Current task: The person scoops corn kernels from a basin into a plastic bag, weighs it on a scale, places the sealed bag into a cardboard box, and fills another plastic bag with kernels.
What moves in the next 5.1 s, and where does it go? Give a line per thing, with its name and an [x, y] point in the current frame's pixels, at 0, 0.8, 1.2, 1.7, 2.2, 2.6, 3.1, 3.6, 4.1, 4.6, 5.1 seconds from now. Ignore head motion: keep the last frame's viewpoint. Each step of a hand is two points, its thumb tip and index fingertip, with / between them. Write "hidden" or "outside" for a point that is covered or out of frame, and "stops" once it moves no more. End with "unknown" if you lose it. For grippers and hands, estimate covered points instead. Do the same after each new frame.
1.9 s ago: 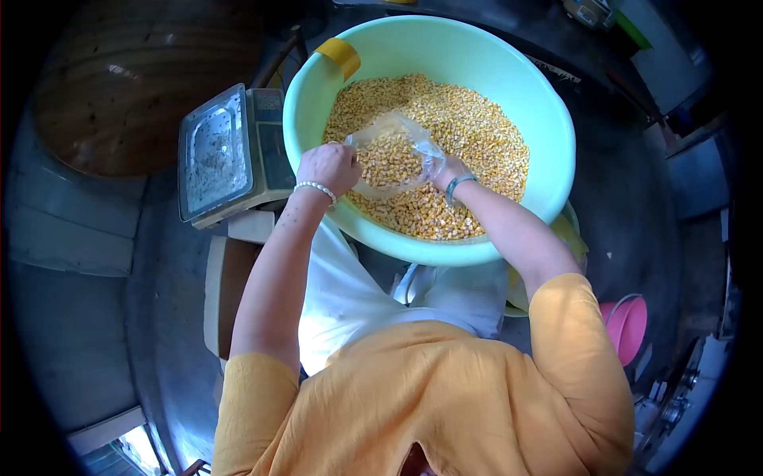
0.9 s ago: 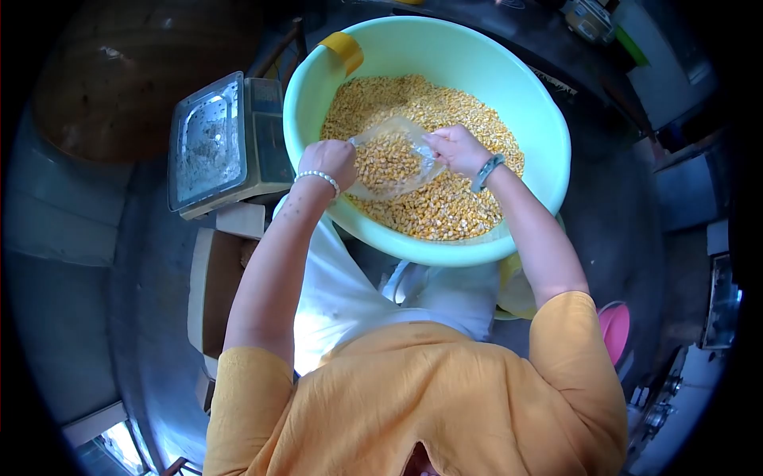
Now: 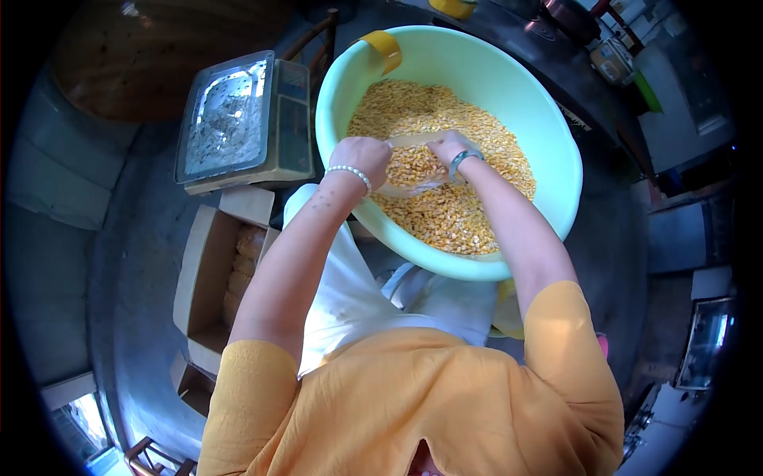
clear plastic bag of corn kernels: [412, 164] [420, 171] [428, 174] [426, 170] [427, 169] [426, 170] [406, 177] [410, 174] [422, 167] stops
left hand: [376, 163]/[374, 164] [376, 165]/[374, 167] [388, 173]/[374, 172] [381, 159]/[386, 150] [383, 162]/[376, 164] [378, 160]/[372, 164] [377, 159]/[374, 163] [378, 159]/[374, 163] [380, 163]/[376, 164] [378, 164]/[381, 160] [380, 159]/[381, 160]
right hand: [431, 144]/[436, 147] [462, 177]/[455, 182] [465, 187]/[463, 180] [450, 190]/[454, 192] [448, 193]/[449, 193] [473, 175]/[474, 183] [393, 149]/[400, 151] [406, 159]/[401, 161] [419, 187]/[408, 184] [453, 185]/[452, 180] [450, 181]/[454, 190]

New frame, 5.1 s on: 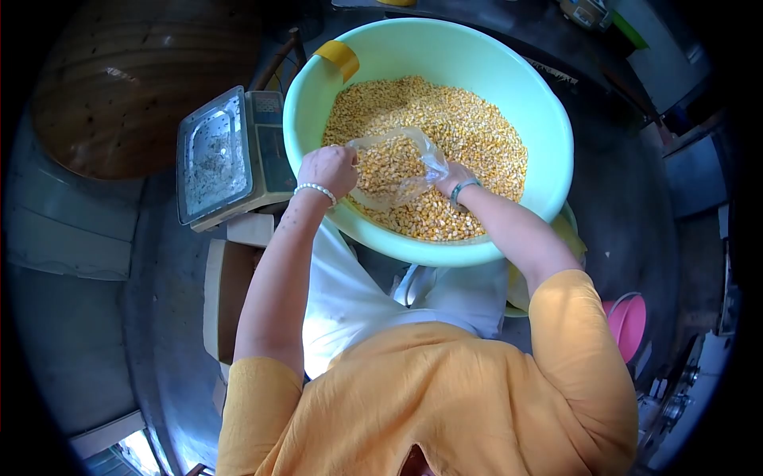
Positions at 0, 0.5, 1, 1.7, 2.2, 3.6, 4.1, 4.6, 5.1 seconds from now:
clear plastic bag of corn kernels: [393, 167] [394, 168] [392, 168] [376, 169] [385, 164] [394, 166] [394, 166] [380, 171] [379, 170]
left hand: [346, 165]/[350, 165] [346, 167]/[347, 168] [344, 166]/[344, 170] [345, 166]/[346, 168] [344, 166]/[345, 169] [349, 166]/[355, 144] [341, 165]/[353, 150] [340, 164]/[348, 154] [341, 165]/[347, 160]
right hand: [429, 169]/[439, 176] [442, 169]/[449, 170] [442, 142]/[450, 156] [382, 137]/[389, 140] [414, 173]/[391, 170] [441, 177]/[447, 178] [446, 146]/[455, 157] [362, 160]/[371, 163] [363, 148]/[360, 151]

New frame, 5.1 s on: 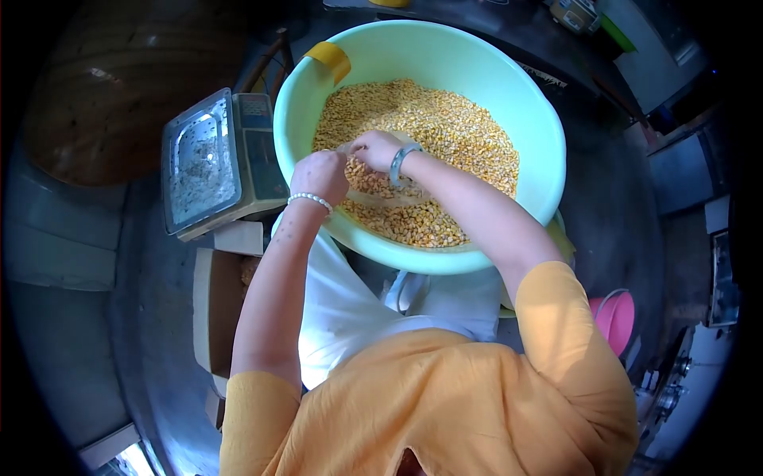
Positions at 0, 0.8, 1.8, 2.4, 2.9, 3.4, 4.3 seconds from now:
right hand: [356, 154]/[352, 157] [417, 168]/[405, 167] [433, 183]/[443, 187] [440, 173]/[447, 176] [446, 167]/[457, 170] [358, 160]/[367, 161] [408, 199]/[401, 197]

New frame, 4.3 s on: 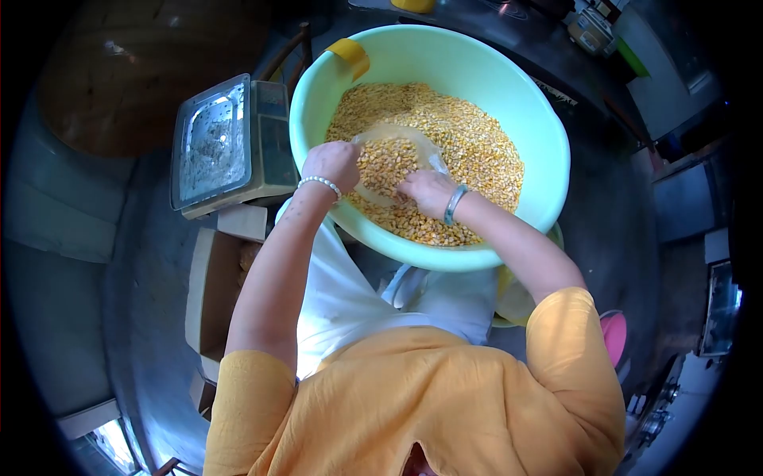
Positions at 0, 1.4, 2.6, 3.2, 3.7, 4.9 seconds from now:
right hand: [414, 197]/[407, 194] [436, 182]/[442, 189] [376, 155]/[386, 161] [407, 153]/[399, 154] [461, 155]/[456, 154] [447, 174]/[456, 176]

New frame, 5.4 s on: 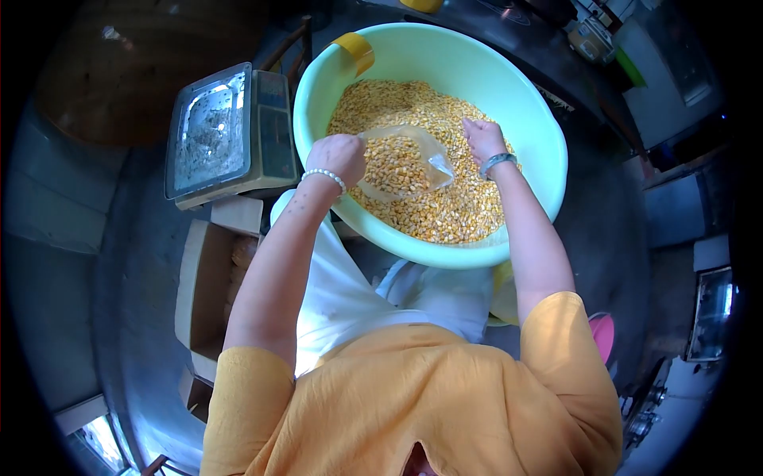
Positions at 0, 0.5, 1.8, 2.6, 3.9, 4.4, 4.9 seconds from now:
clear plastic bag of corn kernels: [401, 163] [389, 165] [403, 140] [365, 79] [203, 127] stops
left hand: [354, 156]/[354, 158] [354, 156]/[353, 158] [366, 104]/[365, 116] [289, 34]/[300, 43] [197, 143]/[195, 144] [288, 143]/[286, 142] [402, 200]/[392, 181]
right hand: [459, 125]/[461, 139] [389, 141]/[394, 149] [431, 102]/[433, 109] [397, 14]/[400, 25] [220, 111]/[213, 109] [275, 115]/[267, 113] [418, 186]/[419, 181]

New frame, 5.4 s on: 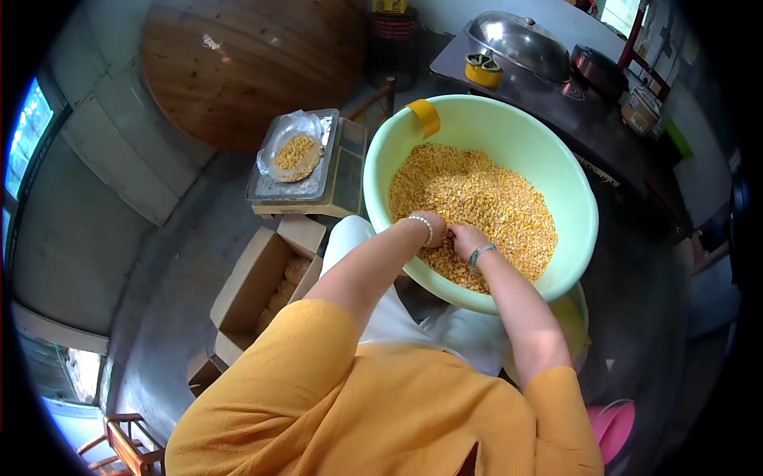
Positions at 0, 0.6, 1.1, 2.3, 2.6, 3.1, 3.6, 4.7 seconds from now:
left hand: [438, 242]/[434, 237] [448, 239]/[447, 234] [447, 237]/[443, 234] [444, 247]/[444, 241] [451, 238]/[446, 232] [314, 155]/[312, 151] [282, 190]/[283, 181] [301, 148]/[297, 153]

